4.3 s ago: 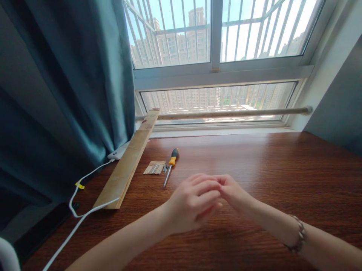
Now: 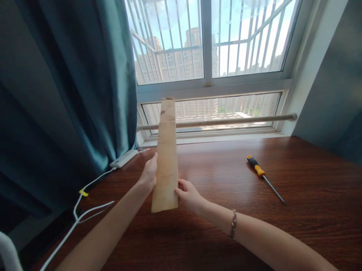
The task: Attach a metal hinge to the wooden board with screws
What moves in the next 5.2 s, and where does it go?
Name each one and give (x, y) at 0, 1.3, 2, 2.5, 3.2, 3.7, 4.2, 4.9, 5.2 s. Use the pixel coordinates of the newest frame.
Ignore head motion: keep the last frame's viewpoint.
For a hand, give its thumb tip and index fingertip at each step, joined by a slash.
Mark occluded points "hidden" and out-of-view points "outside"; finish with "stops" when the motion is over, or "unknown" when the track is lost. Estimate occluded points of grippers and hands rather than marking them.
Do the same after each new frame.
long wooden board: (167, 157) (229, 163) stops
small wooden block: (154, 173) (154, 173) (154, 173) (154, 174) (154, 175) (156, 173) (159, 174) (201, 173) (208, 174)
metal hinge: hidden (155, 174) (155, 174) (155, 175) (155, 176) (158, 174) (161, 173) (200, 175) (208, 175)
left hand: (158, 153)/(165, 156) (222, 160)/(227, 164) (159, 163)/(156, 162) (153, 184)/(157, 165) (153, 182)/(158, 170) (157, 180)/(159, 168) (160, 180)/(163, 168) (201, 183)/(199, 170) (208, 183)/(206, 170)
right hand: (172, 190)/(169, 185) (246, 195)/(240, 184) (172, 185)/(168, 184) (164, 176)/(161, 176) (172, 175)/(168, 173) (178, 172)/(179, 169) (175, 172)/(177, 172) (252, 172)/(253, 173) (250, 176)/(250, 175)

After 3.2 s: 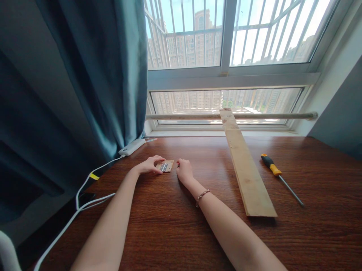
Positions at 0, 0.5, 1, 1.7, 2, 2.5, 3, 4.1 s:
small wooden block: (165, 166) (167, 164) (171, 165) (213, 168) (220, 169) stops
metal hinge: (165, 167) (167, 165) (171, 165) (212, 169) (219, 170) stops
left hand: (162, 173)/(166, 161) (166, 171)/(168, 159) (170, 171)/(172, 159) (211, 177)/(209, 164) (218, 178)/(215, 164) (218, 177)/(216, 163) (219, 177)/(216, 164) (218, 177)/(216, 168)
right hand: (181, 167)/(177, 164) (187, 165)/(188, 161) (184, 164)/(187, 164) (265, 171)/(267, 171) (263, 174)/(263, 173) (261, 174)/(262, 171) (258, 173)/(263, 172) (223, 185)/(225, 187)

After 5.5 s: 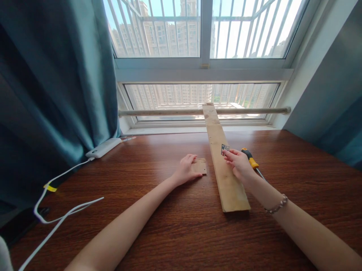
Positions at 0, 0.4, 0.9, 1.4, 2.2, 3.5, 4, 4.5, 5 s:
small wooden block: (199, 166) (198, 144) (198, 134) (199, 142) stops
metal hinge: (225, 150) (210, 147) (209, 137) (220, 134) (209, 140) stops
left hand: (203, 176)/(199, 157) (204, 152)/(198, 136) (200, 135)/(201, 132) (203, 142)/(203, 142) (208, 141)/(208, 140) stops
right hand: (223, 151)/(225, 152) (208, 148)/(209, 152) (208, 139)/(210, 142) (218, 133)/(219, 136) (210, 140)/(214, 142) (213, 139)/(217, 142) (221, 134)/(223, 139) (247, 165)/(244, 165) (243, 164)/(241, 164)

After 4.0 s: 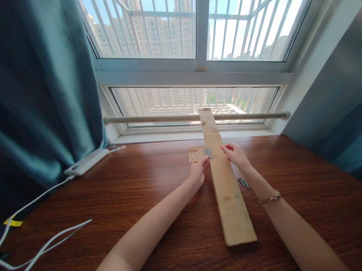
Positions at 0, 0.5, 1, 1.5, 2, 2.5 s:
single dark screw: hidden hidden hidden (238, 148) (211, 148) (210, 151)
right hand: (221, 147)/(223, 151) (249, 179)/(246, 179) (244, 177)/(243, 177) (237, 145)/(235, 145) (211, 144)/(210, 145) (211, 147)/(209, 149)

